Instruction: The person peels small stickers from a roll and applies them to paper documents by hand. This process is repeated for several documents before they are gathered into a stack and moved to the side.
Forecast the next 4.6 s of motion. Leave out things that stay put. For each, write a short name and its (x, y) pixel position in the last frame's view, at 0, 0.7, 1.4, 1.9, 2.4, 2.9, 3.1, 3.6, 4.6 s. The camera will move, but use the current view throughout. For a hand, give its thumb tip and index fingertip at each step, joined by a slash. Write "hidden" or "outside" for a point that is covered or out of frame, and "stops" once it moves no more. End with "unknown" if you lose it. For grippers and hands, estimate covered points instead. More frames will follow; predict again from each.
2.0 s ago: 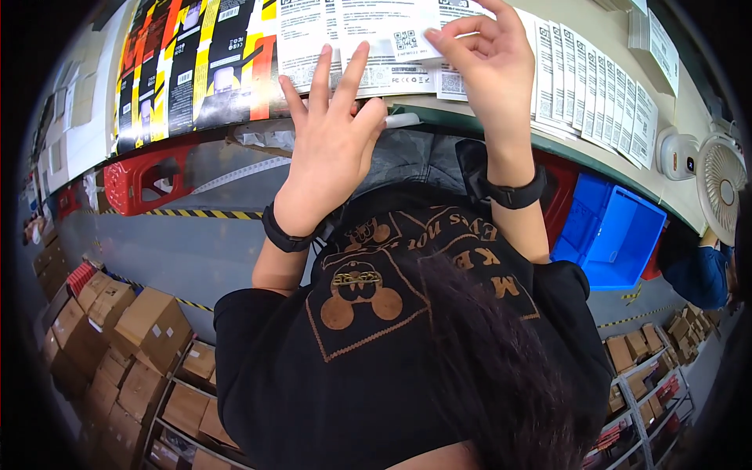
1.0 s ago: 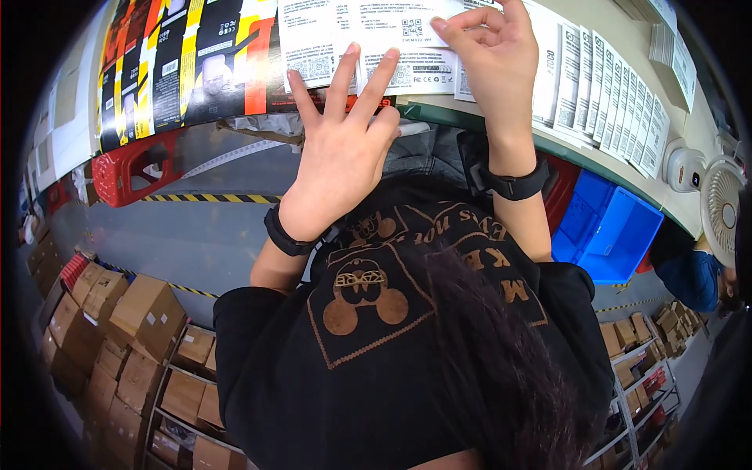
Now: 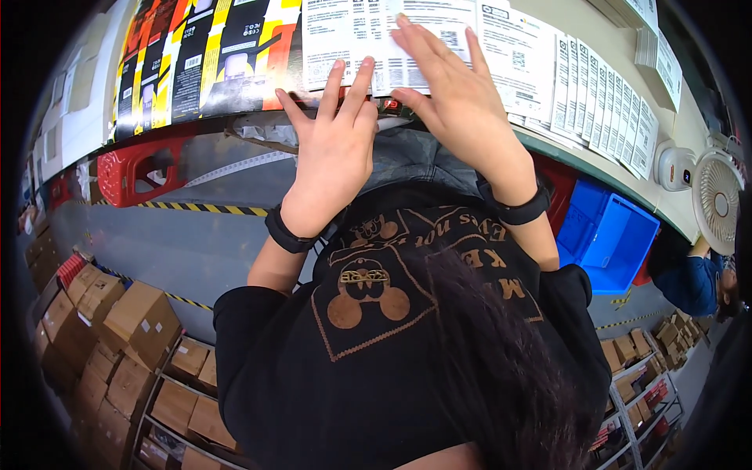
white strip of QR stickers: (392, 122) (412, 130) (432, 138) (434, 137) (433, 133) (424, 128) (416, 117) (413, 117) (411, 109)
white printed document: (435, 35) (471, 50) (466, 53) (466, 53) (470, 50) (525, 49) (526, 57) stops
small QR code sticker: hidden hidden (475, 49) (472, 50) (471, 47) (511, 63) (531, 73) (531, 73) hidden
left hand: (367, 126)/(362, 117) (409, 135)/(408, 130) (403, 138)/(404, 134) (404, 138)/(404, 136) (403, 134)/(403, 127) (403, 127)/(402, 117) (396, 118)/(402, 108) (419, 115)/(425, 75) (407, 123)/(393, 105)
right hand: (399, 89)/(400, 23) (466, 90)/(484, 32) (493, 52)/(495, 51) (480, 50)/(490, 54) (490, 43)/(511, 48) (454, 83)/(473, 39) (462, 103)/(466, 68) (443, 111)/(447, 102) (482, 75)/(516, 29)

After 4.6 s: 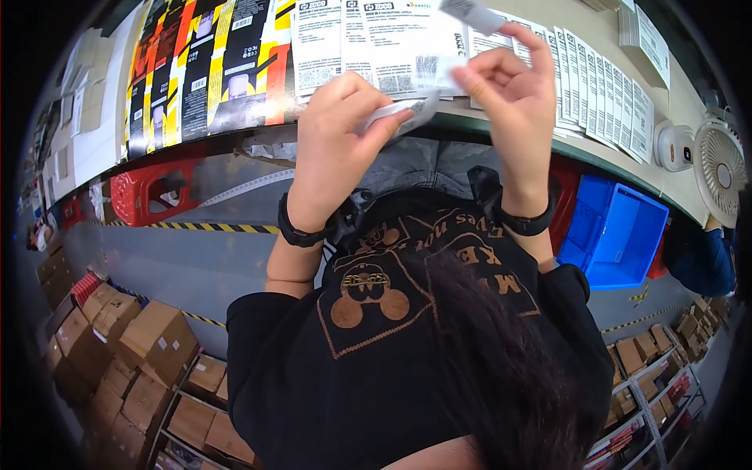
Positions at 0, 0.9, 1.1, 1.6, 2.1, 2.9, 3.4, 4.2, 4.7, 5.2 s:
white strip of QR stickers: (402, 114) (420, 138) (420, 138) (413, 136) (410, 136) (405, 137) (405, 137) (374, 127) (347, 120) hidden
small pile of white printed sheets: (320, 42) (320, 42) (320, 42) (320, 42) (320, 42) (320, 42) (320, 42) (320, 42) (320, 42) (340, 54)
white printed document: (411, 42) (411, 42) (411, 42) (412, 52) (496, 55) stops
white printed document: hidden hidden hidden hidden (412, 34) (466, 47) stops
small QR code sticker: (435, 73) (422, 51) (419, 51) (418, 47) hidden hidden hidden hidden hidden hidden
small QR code sticker: (472, 14) hidden hidden hidden hidden (405, 48) (402, 50) hidden hidden hidden
left hand: (399, 127)/(385, 112) (401, 143)/(390, 136) (401, 142)/(390, 135) (394, 143)/(380, 140) (387, 138)/(374, 132) (391, 144)/(378, 139) (390, 144)/(376, 141) (366, 130)/(353, 125) (346, 122)/(331, 123) (303, 95)/(296, 92)
right hand: (463, 74)/(491, 26) (438, 48)/(457, 9) (431, 48)/(450, 6) (448, 37)/(469, 7) (380, 85)/(377, 27) (423, 43)/(426, 43) (415, 54)/(426, 45) (358, 98)/(354, 48) (390, 116)/(384, 96) (390, 88)/(387, 82)

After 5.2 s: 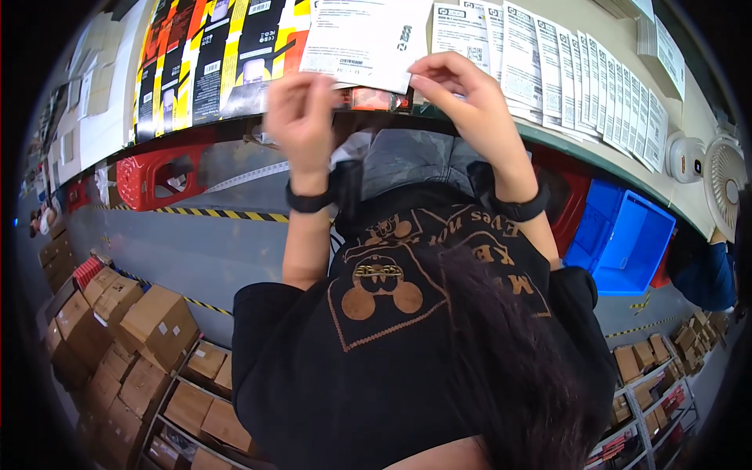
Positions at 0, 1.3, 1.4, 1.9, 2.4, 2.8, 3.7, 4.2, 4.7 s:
white strip of QR stickers: hidden hidden hidden hidden hidden hidden (292, 146) (317, 34) (346, 120)
small pile of white printed sheets: (364, 41) (360, 25) stops
left hand: (323, 81)/(316, 78) (359, 182)/(363, 186) (363, 183)/(368, 186) (377, 166)/(378, 169) (402, 136)/(401, 136) (415, 116)/(416, 118) (268, 173)/(285, 157) (112, 162)/(124, 8) (315, 162)/(313, 136)
right hand: (414, 80)/(411, 73) (420, 95)/(410, 83) (422, 96)/(411, 83) (487, 82)/(489, 81) (543, 45)/(541, 45) (581, 17)/(577, 20) (445, 68)/(443, 61) (352, 133)/(344, 92) (332, 132)/(336, 126)

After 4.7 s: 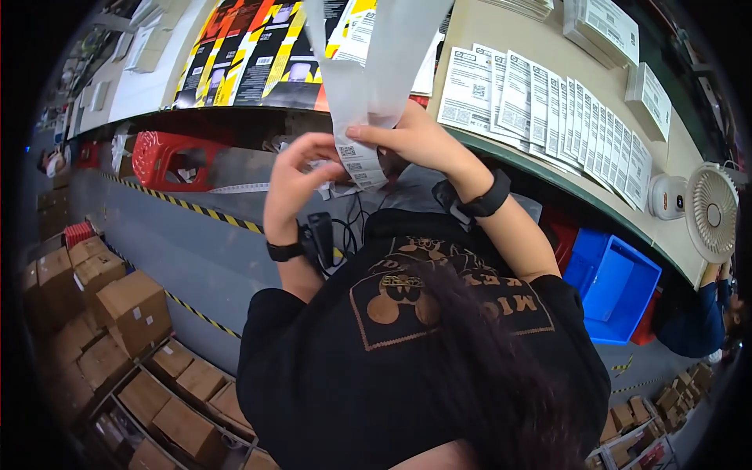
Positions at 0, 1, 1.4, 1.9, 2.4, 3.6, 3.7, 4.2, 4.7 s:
white strip of QR stickers: (362, 129) (325, 116) (352, 108) (437, 118) (471, 122) (518, 137) (522, 139) (558, 150) (540, 145)
batch of white printed documents: (558, 115) (558, 115) (558, 115) (548, 126) (545, 119) (566, 100) (564, 101) (559, 108) (549, 108)
left hand: (329, 159)/(332, 140) (296, 59)/(305, 51) (338, 84)/(348, 85) (428, 95)/(435, 101) (479, 82)/(485, 89) (529, 123)/(534, 115) (533, 134)/(538, 126) (549, 148)/(549, 141) (519, 148)/(517, 139)
right hand: (350, 132)/(353, 133) (431, 56)/(427, 40) (596, 128)/(602, 105) (617, 175)/(641, 177) (586, 145)/(615, 142) (576, 140)/(617, 100) (568, 141)/(609, 100) (548, 137)/(581, 110) (543, 137)/(572, 109)

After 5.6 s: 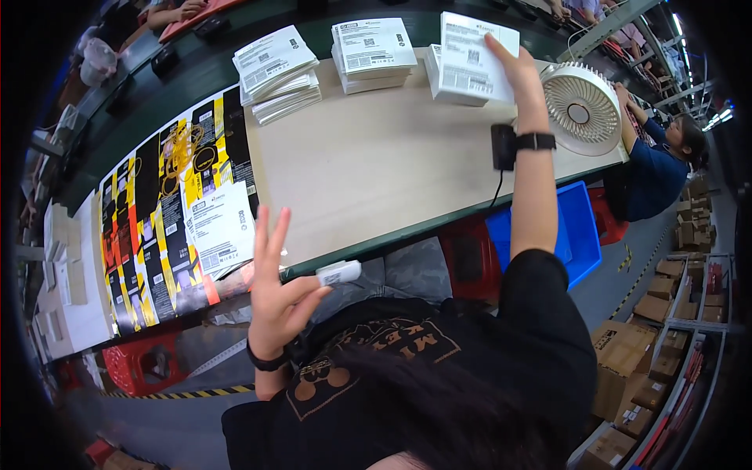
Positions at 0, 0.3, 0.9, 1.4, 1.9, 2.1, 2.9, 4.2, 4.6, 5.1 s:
white strip of QR stickers: (338, 274) (276, 290) (222, 274) (235, 266) (331, 244) (340, 235) (342, 249) (356, 254) (378, 275) hidden
batch of white printed documents: (477, 56) (468, 53) (464, 59) (454, 66) (454, 66) (454, 66) hidden hidden hidden hidden
small pile of white printed sheets: (222, 227) (222, 227) (222, 227) (244, 223) (266, 236) stops
small QR code sticker: hidden hidden hidden hidden hidden hidden (339, 242) (372, 209) (380, 196) (365, 204)
left hand: (322, 287)/(311, 286) (261, 293)/(262, 295) (185, 269)/(191, 252) (208, 246)/(217, 247) (313, 243)/(311, 245) (329, 246)/(329, 247) (345, 243)/(337, 229) (355, 259)/(342, 263) (368, 281)/(356, 281) (370, 288)/(361, 286)
right hand: (485, 37)/(492, 43) (466, 37)/(478, 52) (479, 44)/(506, 39) (279, 203)/(274, 187) (395, 201)/(405, 169) (386, 234)/(375, 206) (359, 237)/(358, 230) (384, 207)/(406, 165) (387, 187)/(397, 148) (370, 195)/(380, 157)

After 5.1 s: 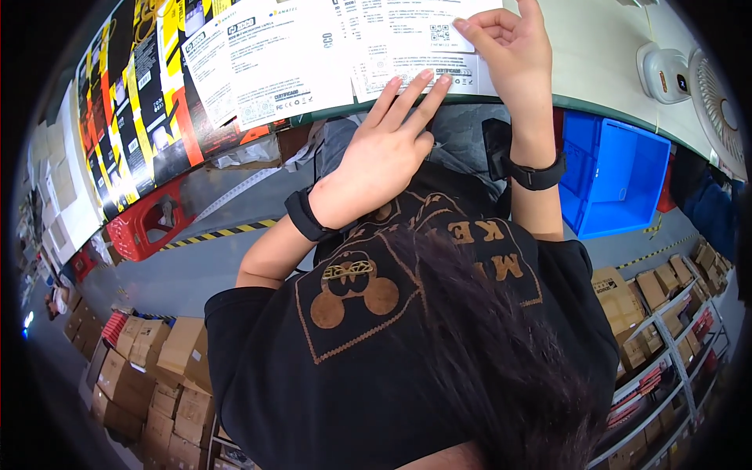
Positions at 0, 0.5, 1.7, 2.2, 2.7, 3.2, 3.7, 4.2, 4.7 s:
white strip of QR stickers: hidden hidden (427, 128) (425, 129) (423, 130) (421, 131) (423, 132) (412, 135) (406, 128)
white printed document: (437, 42) (437, 42) (542, 28) (557, 29) stops
white printed document: hidden hidden (424, 36) (424, 36) (424, 36) (424, 36) (427, 35) (439, 37) (522, 28)
small QR code sticker: (445, 35) hidden hidden (550, 29) (550, 29) (550, 29) (550, 29) hidden hidden
small QR code sticker: hidden hidden hidden (433, 37) (432, 38) (429, 37) (425, 35) (426, 40) (531, 34)
left hand: (421, 150)/(410, 145) (419, 151)/(409, 146) (412, 138)/(394, 137) unknown
right hand: (458, 27)/outside (439, 29)/outside (559, 27)/(578, 13) (455, 28)/(458, 26) (451, 29)/(457, 27) (428, 37)/(469, 17) (462, 58)/(485, 27) (496, 58)/(515, 27) (496, 91)/(498, 41)

